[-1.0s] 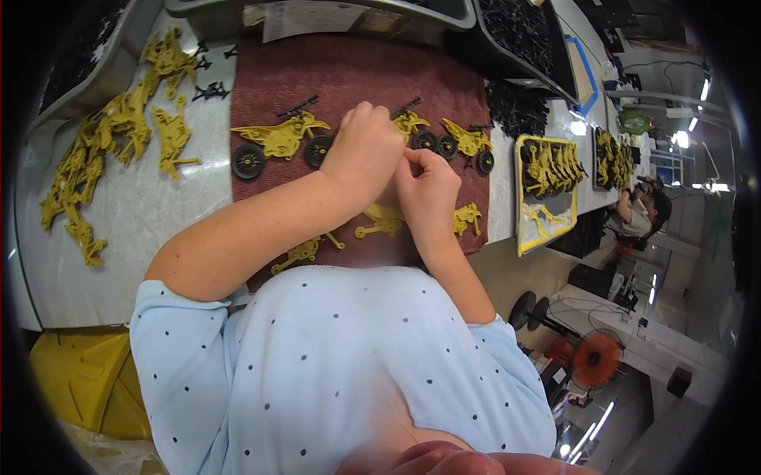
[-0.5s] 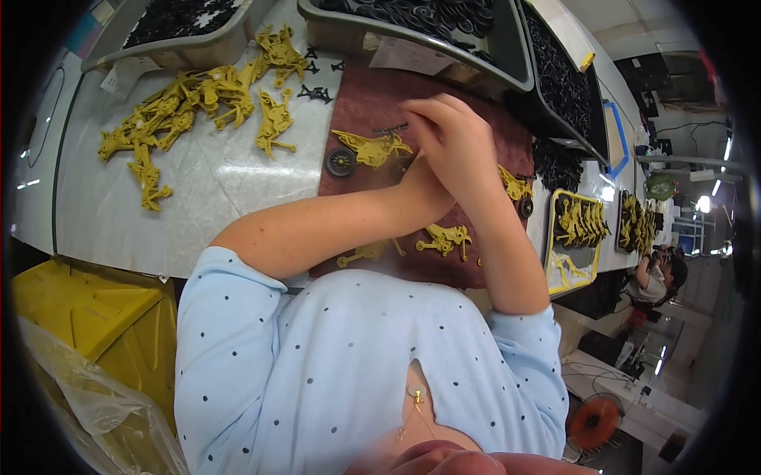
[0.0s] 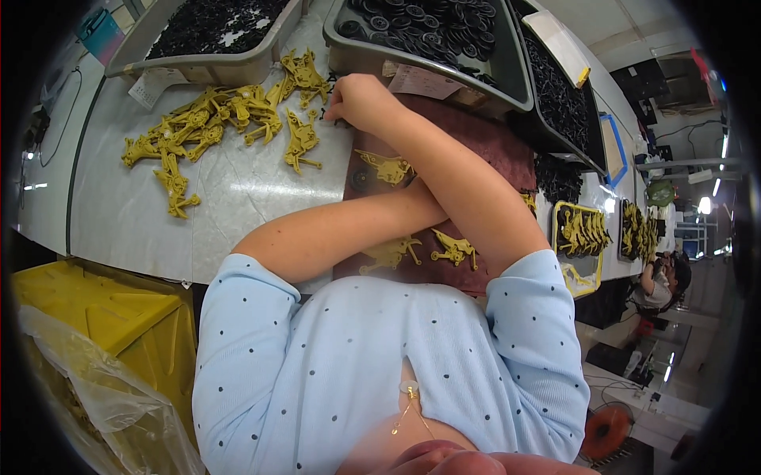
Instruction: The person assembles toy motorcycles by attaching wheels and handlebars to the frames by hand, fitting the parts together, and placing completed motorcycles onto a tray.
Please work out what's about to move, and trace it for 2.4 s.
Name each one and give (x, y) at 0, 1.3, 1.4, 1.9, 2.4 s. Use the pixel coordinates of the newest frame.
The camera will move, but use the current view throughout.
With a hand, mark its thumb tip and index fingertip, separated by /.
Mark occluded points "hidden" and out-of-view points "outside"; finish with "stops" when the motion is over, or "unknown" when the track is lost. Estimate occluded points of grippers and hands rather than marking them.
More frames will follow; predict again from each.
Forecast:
small black plastic bracket: (329, 116) hidden hidden (374, 126) (374, 126)
left hand: (479, 193)/(478, 184) (371, 119)/(369, 107) (363, 128)/(361, 113) (374, 179)/(374, 167) (373, 181)/(381, 160)
right hand: (327, 119)/(337, 106) (423, 149)/(421, 141) (427, 157)/(421, 153) (403, 206)/(404, 199) (414, 191)/(412, 181)

